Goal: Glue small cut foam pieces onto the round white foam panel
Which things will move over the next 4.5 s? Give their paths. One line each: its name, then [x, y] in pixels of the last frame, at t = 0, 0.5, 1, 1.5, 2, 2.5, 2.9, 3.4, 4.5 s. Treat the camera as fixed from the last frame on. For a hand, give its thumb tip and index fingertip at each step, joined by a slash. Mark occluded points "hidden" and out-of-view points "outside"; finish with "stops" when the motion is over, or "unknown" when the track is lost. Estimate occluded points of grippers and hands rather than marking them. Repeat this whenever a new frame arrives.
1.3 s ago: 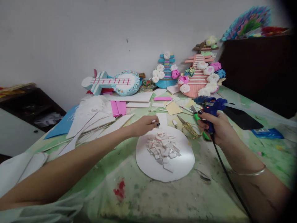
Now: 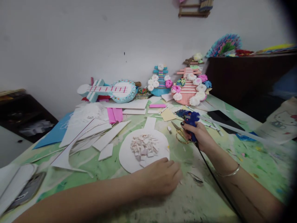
round white foam panel: [144, 149] [137, 145] [138, 144] [134, 149] stops
small white foam pieces: hidden hidden hidden hidden hidden [170, 146] [158, 139] [143, 130] [141, 131]
left hand: [176, 182]/[174, 180] [160, 150]/[164, 151] [154, 155]/[150, 159] [160, 152]/[157, 145] [150, 144]/[155, 144] [162, 149]/[168, 149] [185, 149]/[189, 145] [141, 135]/[144, 134] [140, 137]/[141, 135]
right hand: [181, 125]/[185, 126] [179, 125]/[186, 131] [180, 125]/[186, 131] [180, 127]/[185, 130] [178, 126]/[185, 132] [180, 125]/[186, 131] [185, 122]/[189, 126] [181, 124]/[186, 129] [178, 127]/[184, 133]

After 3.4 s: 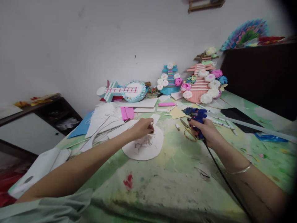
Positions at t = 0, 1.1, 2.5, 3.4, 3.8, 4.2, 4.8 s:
blue hot glue gun: [197, 116] [195, 118] [194, 118] [192, 120] stops
small white foam pieces: [152, 126] [150, 126] [151, 124] [161, 133] [161, 131] [163, 130] [163, 130]
left hand: [150, 131]/[152, 129] [149, 133]/[149, 130] [149, 130]/[152, 128] [157, 135]/[160, 135] [159, 133]/[161, 133] stops
right hand: [188, 121]/[193, 125] [185, 123]/[191, 129] [185, 124]/[190, 128] [182, 125]/[189, 130] [183, 125]/[190, 129] [182, 125]/[188, 130] [182, 125]/[189, 132]

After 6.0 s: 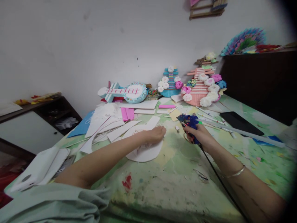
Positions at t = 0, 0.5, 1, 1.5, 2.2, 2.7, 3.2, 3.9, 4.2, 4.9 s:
round white foam panel: [144, 146] [144, 146] [144, 146] [144, 146] [156, 146] [157, 143] stops
blue hot glue gun: [190, 122] [190, 122] [190, 123] [188, 124] [183, 129] [178, 134] [179, 132] [182, 129] stops
small white foam pieces: hidden hidden [140, 127] [122, 129] [145, 129] hidden hidden [147, 125] [147, 124] [154, 128]
left hand: [161, 135]/[163, 137] [154, 129]/[158, 129] [143, 132]/[142, 130] [127, 133]/[125, 132] [148, 129]/[148, 127] [146, 124]/[147, 123] [136, 120]/[139, 123] [149, 125]/[148, 129] [149, 126]/[148, 130] [155, 131]/[159, 125]
right hand: [182, 126]/[187, 132] [182, 126]/[188, 132] [181, 127]/[188, 133] [180, 128]/[185, 135] [176, 134]/[177, 139] [175, 141]/[175, 145] unknown

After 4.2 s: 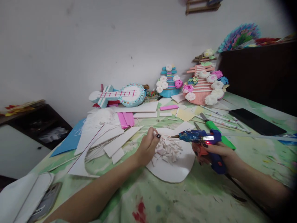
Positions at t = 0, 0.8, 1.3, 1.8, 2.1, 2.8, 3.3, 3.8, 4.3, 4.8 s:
blue hot glue gun: [203, 138] [205, 138] [205, 142] [204, 146] [204, 145] [210, 135] [221, 128] [222, 128] [218, 129] [217, 131]
small white foam pieces: [155, 133] [164, 137] [169, 146] [167, 144] [165, 142] [163, 138] [175, 156] [174, 155] hidden hidden
left hand: [158, 134]/[157, 139] [168, 141]/[169, 132] [173, 148]/[167, 144] [171, 147]/[166, 143] [169, 145]/[163, 141] [165, 141]/[162, 138] [177, 151]/[176, 151] [175, 152]/[176, 148] [173, 154]/[176, 154] [168, 150]/[174, 153]

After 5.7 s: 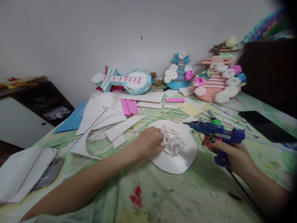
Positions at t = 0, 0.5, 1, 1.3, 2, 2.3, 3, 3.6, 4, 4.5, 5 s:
blue hot glue gun: [219, 133] [217, 142] [215, 147] [214, 146] [222, 138] [222, 139] [222, 137] [221, 138] [219, 143] [216, 146] [217, 146]
small white foam pieces: hidden [168, 133] [172, 138] [170, 136] [163, 142] hidden hidden hidden [173, 134] [175, 137] [173, 135]
left hand: [161, 144]/[161, 144] [170, 140]/[170, 135] [174, 146]/[174, 138] [172, 142]/[173, 136] [165, 140]/[167, 142] [167, 142]/[169, 144] [164, 142]/[165, 144] [158, 150]/[161, 151] [172, 135]/[173, 134] [177, 141]/[178, 135] [175, 137]/[176, 132]
right hand: [209, 139]/[208, 139] [206, 148]/[204, 147] [203, 155]/[194, 146] [202, 155]/[194, 146] [209, 146]/[207, 143] [210, 146]/[207, 145] [209, 145]/[207, 145] [210, 146]/[208, 145] [207, 149]/[200, 143] [204, 156]/[196, 144] [206, 155]/[197, 146]

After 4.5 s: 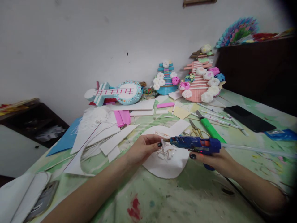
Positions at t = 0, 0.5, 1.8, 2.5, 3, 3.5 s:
blue hot glue gun: [199, 145] [199, 145] [223, 121] [235, 119] stops
left hand: [164, 146]/[166, 140] [162, 142]/[164, 137] [169, 143]/[168, 148] [178, 131]/[185, 135] [188, 133]/[191, 136] [186, 130]/[191, 130]
right hand: [190, 156]/[182, 146] [191, 155]/[184, 147] [209, 125]/[212, 127] [220, 120]/[218, 124] unknown

